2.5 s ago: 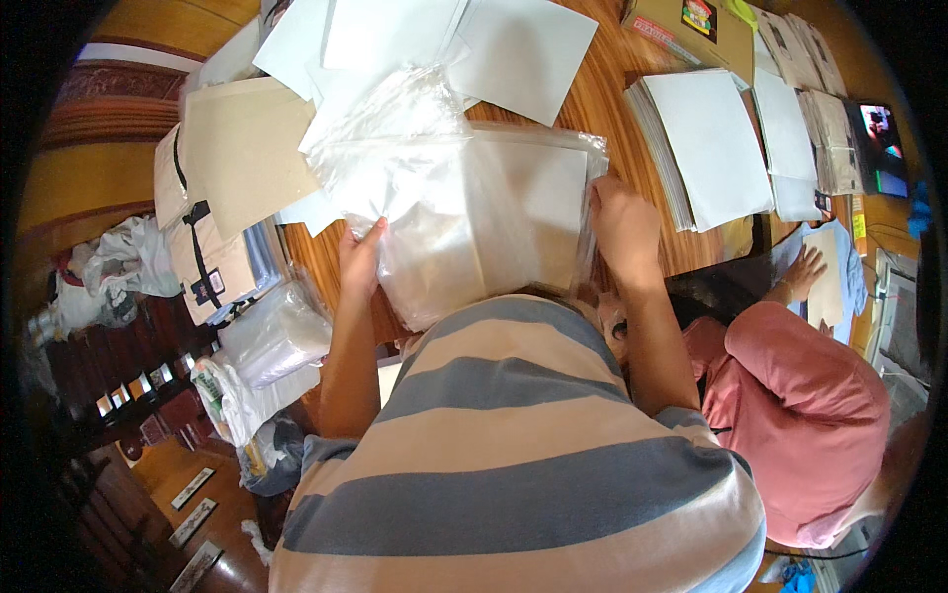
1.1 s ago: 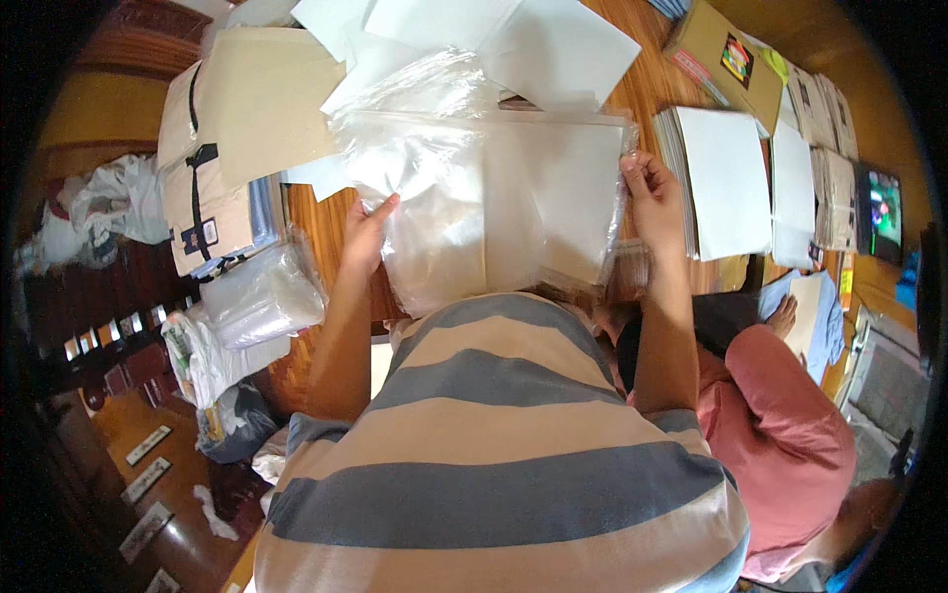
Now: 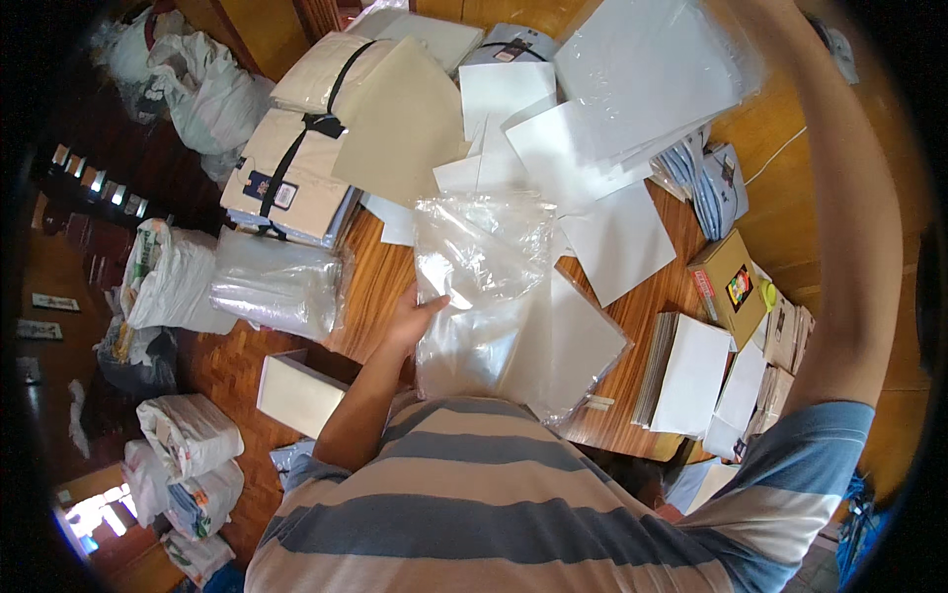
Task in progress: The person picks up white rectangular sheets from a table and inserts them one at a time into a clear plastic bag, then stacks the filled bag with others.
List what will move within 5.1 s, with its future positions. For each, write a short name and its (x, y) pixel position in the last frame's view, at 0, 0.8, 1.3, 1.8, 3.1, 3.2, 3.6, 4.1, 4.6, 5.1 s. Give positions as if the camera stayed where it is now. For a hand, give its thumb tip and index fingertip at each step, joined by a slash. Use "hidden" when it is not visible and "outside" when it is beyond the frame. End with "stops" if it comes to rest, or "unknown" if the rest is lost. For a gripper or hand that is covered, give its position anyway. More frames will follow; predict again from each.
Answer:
clear plastic bag: (659, 74) (510, 148) (402, 221) (417, 292) (469, 298) (469, 291) (453, 281) (500, 260) (498, 298) (497, 295)
white rectangular sheets: (649, 86) (552, 135) stops
left hand: (447, 300)/(440, 283) (451, 299)/(447, 281) (447, 297)/(440, 283) (434, 308)/(416, 287) (450, 301)/(433, 291) (451, 298)/(435, 299) (450, 299)/(439, 288) (454, 298)/(446, 278) (434, 280)/(438, 275) (455, 298)/(441, 276)

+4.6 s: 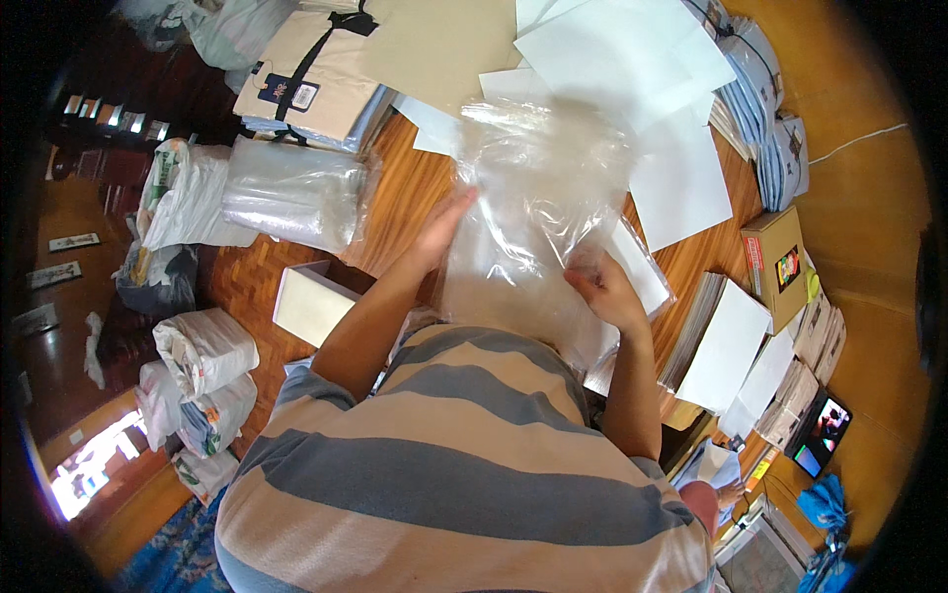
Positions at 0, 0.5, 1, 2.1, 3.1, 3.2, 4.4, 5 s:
stack of clear plastic bags: (533, 230) (536, 227) (526, 218) (510, 211) (471, 193) (472, 193) (499, 209) (515, 209)
clear plastic bag: hidden hidden (633, 291) (587, 288) (584, 283) (583, 283) outside outside
white rectangular sheets: hidden hidden hidden (564, 281) (537, 263) (537, 264) outside outside
left hand: (472, 194)/(477, 189) (493, 216)/(480, 191) (485, 178)/(465, 161) (481, 195)/(472, 182) (431, 170)/(414, 149) (431, 170)/(416, 151) (464, 217)/(462, 202) (476, 217)/(475, 197)
right hand: (571, 278)/(574, 256) (621, 127)/(603, 118) (594, 188)/(616, 175) (638, 310)/(637, 319) (621, 307)/(618, 311) (629, 313)/(629, 317) unknown

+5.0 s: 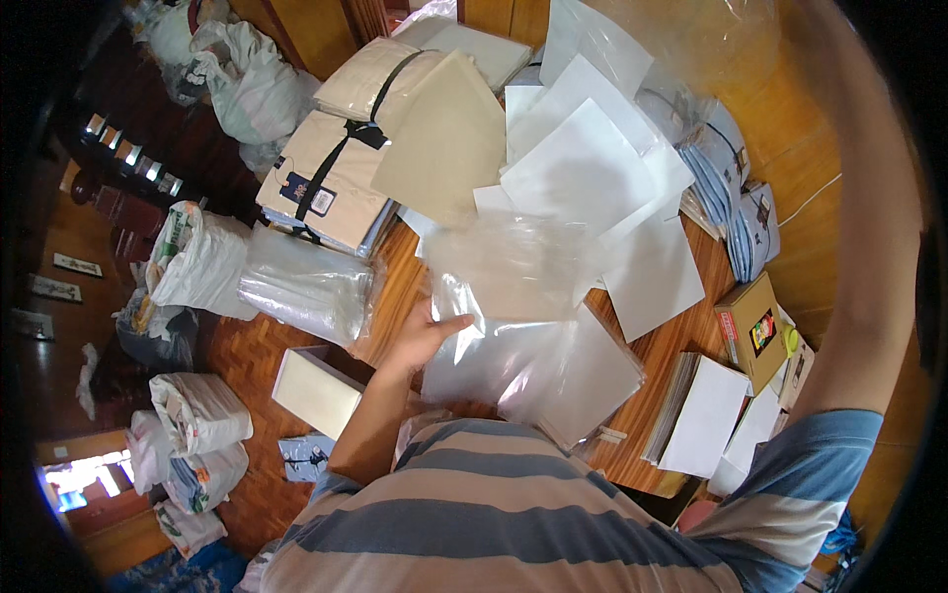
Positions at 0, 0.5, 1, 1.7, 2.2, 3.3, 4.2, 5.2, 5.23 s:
stack of clear plastic bags: (504, 314) (499, 320) (498, 327) (496, 336) (497, 328) (503, 326) (516, 280) (503, 320) (506, 319)
clear plastic bag: (658, 56) (675, 57) (523, 333) (501, 331) (497, 322) hidden hidden hidden hidden
white rectangular sheets: (592, 84) (568, 112) stops
left hand: (470, 322)/(469, 303) (469, 318)/(469, 301) (466, 322)/(462, 302) (461, 327)/(455, 305) (462, 324)/(464, 309) (468, 307)/(469, 302) (456, 267)/(450, 244) (461, 310)/(453, 287) (462, 310)/(453, 287)

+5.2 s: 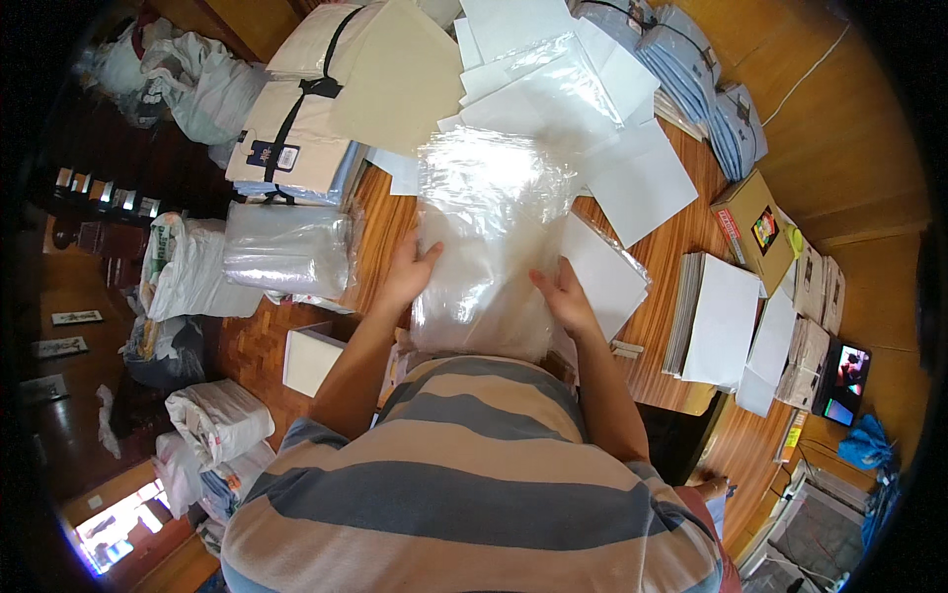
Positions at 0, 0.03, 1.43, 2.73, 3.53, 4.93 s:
stack of clear plastic bags: (489, 245) (491, 243) (472, 235) (482, 238) (479, 238) (468, 237)
clear plastic bag: (548, 92) (548, 92) (533, 117) hidden hidden hidden
clear plastic bag: (600, 279) (600, 279) (600, 279) (600, 279) (600, 279) (602, 298)
left hand: (443, 242)/(432, 223) (444, 241)/(432, 222) (438, 227)/(435, 221) (413, 223)/(410, 193) (440, 243)/(402, 179) (422, 231)/(421, 221)
right hand: (534, 270)/(551, 249) (533, 268)/(550, 251) (572, 91)/(579, 95) (536, 285)/(537, 293) (585, 292)/(597, 295) (626, 303)/(627, 307)

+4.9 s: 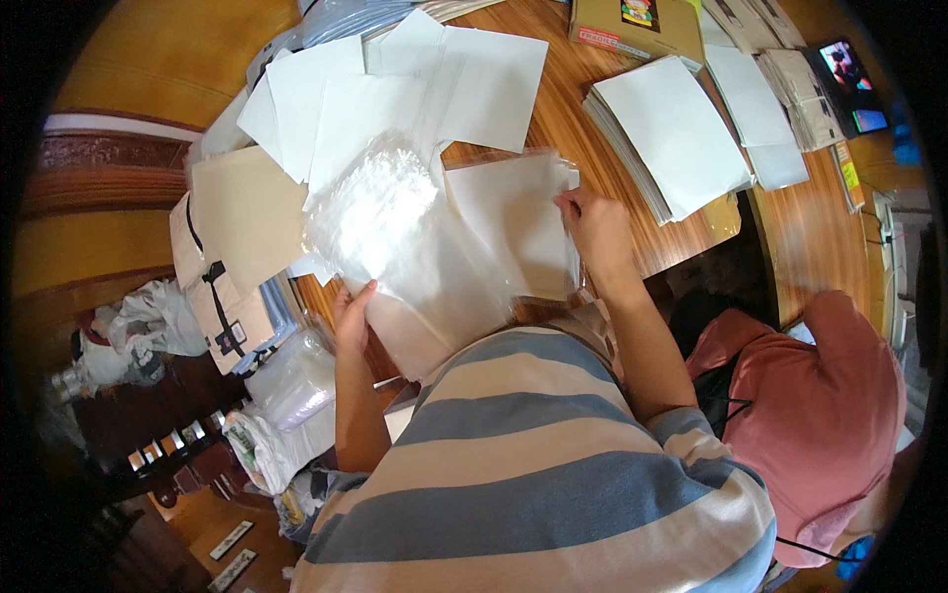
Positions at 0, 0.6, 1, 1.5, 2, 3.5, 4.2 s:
stack of clear plastic bags: (410, 255) (421, 249) (425, 244) (424, 235) (415, 242) (409, 256) (416, 254)
clear plastic bag: (518, 225) (414, 179) (255, 57) (212, 33) (220, 11) (391, 268) hidden
white rectangular sheets: (515, 225) (533, 140) (337, 5) outside (296, 21) (356, 96) (356, 96)
left hand: (372, 284)/(368, 276) (392, 277)/(385, 266) (399, 274)/(387, 263) (404, 270)/(393, 258) (396, 275)/(387, 263) (353, 284)/(363, 265) (384, 279)/(345, 263)
right hand: (560, 201)/(568, 202) (485, 38)/(494, 38) outside outside unknown

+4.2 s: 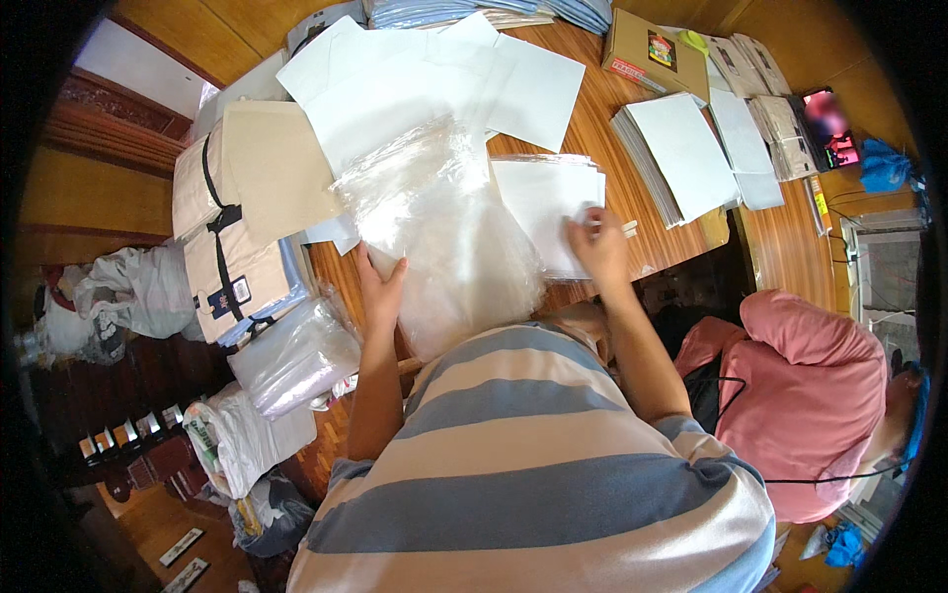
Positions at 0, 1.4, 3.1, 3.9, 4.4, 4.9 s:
stack of clear plastic bags: (440, 237) (443, 228) (428, 200) (433, 224) (430, 218) (435, 210)
clear plastic bag: (548, 212) (465, 50) outside (431, 257) (414, 265) (404, 247)
white rectangular sheets: (548, 212) (502, 43) (369, 94) stops
left hand: (404, 258)/(363, 239) (414, 255)/(382, 231) (416, 252)/(381, 230) (396, 254)/(396, 247) (402, 246)/(390, 239) (407, 251)/(399, 246)
right hand: (566, 227)/(581, 219) outside unknown

